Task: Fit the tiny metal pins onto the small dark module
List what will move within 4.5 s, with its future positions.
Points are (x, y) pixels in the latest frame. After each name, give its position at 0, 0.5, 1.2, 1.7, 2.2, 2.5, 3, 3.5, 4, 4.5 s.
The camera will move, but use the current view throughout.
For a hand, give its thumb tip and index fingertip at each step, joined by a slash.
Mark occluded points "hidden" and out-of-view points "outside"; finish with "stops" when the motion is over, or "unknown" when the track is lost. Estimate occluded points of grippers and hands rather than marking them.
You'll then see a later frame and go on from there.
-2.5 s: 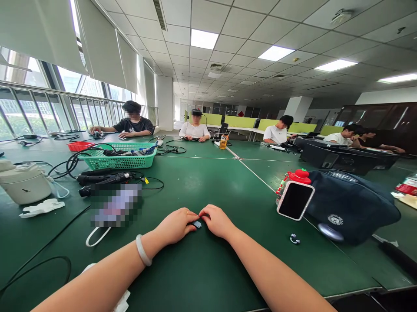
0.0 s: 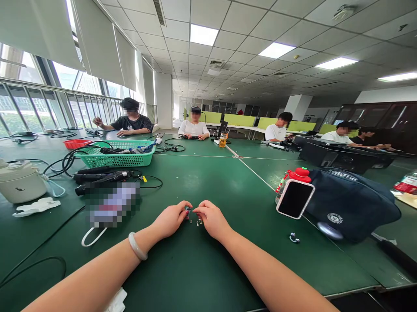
left hand: (188, 211)/(192, 209) (189, 212)/(192, 210) (189, 212)/(192, 209) (189, 213)/(193, 209) (191, 216)/(196, 212) (192, 217)/(196, 211) (192, 217)/(197, 210) (192, 218)/(199, 208) (184, 210)/(190, 201) (187, 211)/(189, 208)
right hand: (199, 213)/(192, 214) (201, 214)/(192, 213) (199, 212)/(196, 211) (197, 213)/(195, 213) (196, 214)/(196, 216) (196, 213)/(196, 216) (196, 214)/(194, 217) (195, 214)/(193, 218) (201, 218)/(194, 215) (197, 223)/(194, 223)

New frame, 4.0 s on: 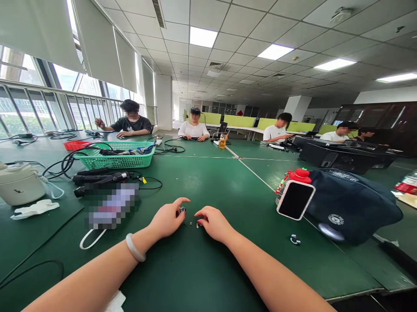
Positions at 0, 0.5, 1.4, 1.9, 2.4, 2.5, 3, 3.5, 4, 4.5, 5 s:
small dark module: (182, 210) (183, 210) (186, 216) (188, 218) (188, 219) (188, 219) (188, 220) (186, 213) (186, 213) (186, 213) (181, 210)
left hand: (184, 212)/(189, 203) (187, 213)/(189, 210) (189, 220)/(189, 215) (192, 224)/(190, 218) (193, 228)/(190, 220) (194, 228)/(190, 220) (193, 229)/(191, 220) (190, 219)/(185, 213) (190, 219)/(186, 213) (189, 218)/(186, 211) (185, 215)/(183, 210)
right hand: (201, 220)/(194, 217) (197, 225)/(194, 224) (193, 228)/(194, 228) (196, 217)/(195, 221) (192, 218)/(193, 221) (192, 219)/(193, 222) (191, 220)/(195, 216) (200, 227)/(196, 223) (197, 226)/(196, 227) (186, 202)/(178, 188) (182, 237)/(178, 243)

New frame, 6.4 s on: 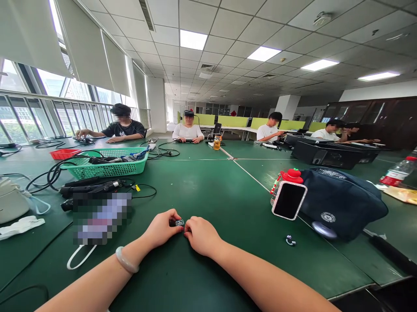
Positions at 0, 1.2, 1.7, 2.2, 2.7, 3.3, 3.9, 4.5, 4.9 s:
right hand: (188, 233)/(188, 234) (191, 228)/(190, 229) (188, 228)/(189, 230) (187, 226)/(185, 227) (197, 222)/(195, 227) (196, 228)/(195, 231) (189, 223)/(188, 226) (196, 236)/(197, 237) (195, 232)/(195, 235)

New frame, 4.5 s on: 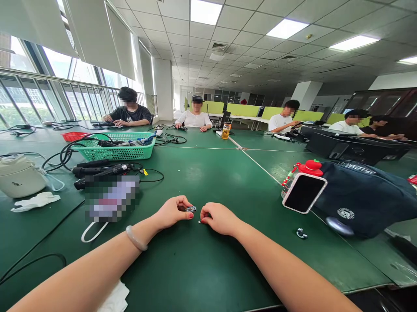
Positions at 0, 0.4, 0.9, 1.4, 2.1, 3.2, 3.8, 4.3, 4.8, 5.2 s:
tiny metal pin: (199, 222) (199, 222) (198, 208) hidden hidden hidden hidden hidden hidden hidden
left hand: (195, 217)/(190, 209) (194, 218)/(191, 211) (195, 221)/(191, 213) (196, 221)/(192, 214) (194, 207)/(197, 203) (150, 197)/(153, 194) (173, 191)/(175, 190) (196, 202)/(198, 200) (189, 199)/(192, 199) (189, 201)/(192, 200)
right hand: (203, 220)/(204, 222) (202, 217)/(201, 220) (204, 205)/(203, 209) (196, 210)/(194, 214) (191, 210)/(194, 209) (204, 208)/(201, 207) (199, 213)/(197, 207) (198, 217)/(195, 211) (196, 216)/(194, 216) (199, 213)/(197, 215)

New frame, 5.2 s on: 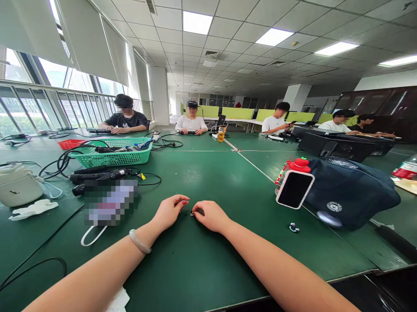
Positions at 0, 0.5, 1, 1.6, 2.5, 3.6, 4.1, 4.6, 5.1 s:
small dark module: (186, 204) (185, 202) (187, 203) (192, 207) (192, 210) (182, 203) (186, 206) stops
left hand: (186, 202)/(189, 201) (185, 204)/(191, 198) (189, 206)/(192, 198) (192, 211)/(198, 200) (193, 213)/(199, 202) (186, 204)/(188, 203) (190, 210)/(187, 206) (190, 213)/(189, 210) (189, 213)/(189, 209)
right hand: (196, 213)/(194, 214) (199, 206)/(191, 205) (196, 207)/(196, 205) (196, 208)/(193, 207) (195, 209)/(193, 210) (195, 211)/(194, 215) (195, 205)/(193, 208) (192, 209)/(188, 212) (192, 210)/(189, 212)

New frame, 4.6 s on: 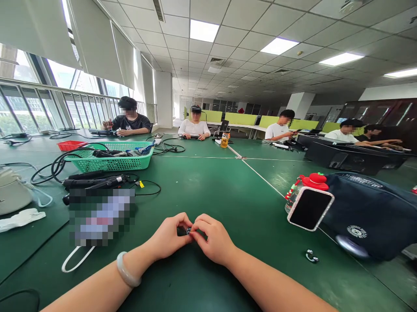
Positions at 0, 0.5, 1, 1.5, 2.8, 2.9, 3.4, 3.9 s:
left hand: (193, 236)/(191, 232) (191, 237)/(191, 231) (189, 228)/(186, 224) (194, 234)/(191, 229) (194, 237)/(192, 231) (194, 235)/(192, 230) (194, 233)/(190, 227) (196, 236)/(188, 231)

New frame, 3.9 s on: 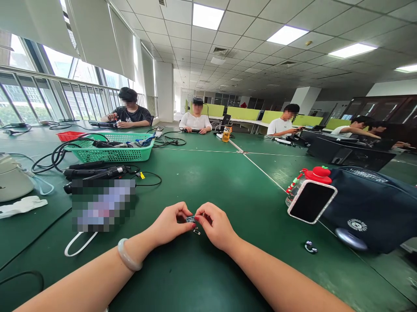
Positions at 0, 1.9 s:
right hand: (198, 216)/(197, 220) (284, 254)/(274, 225)

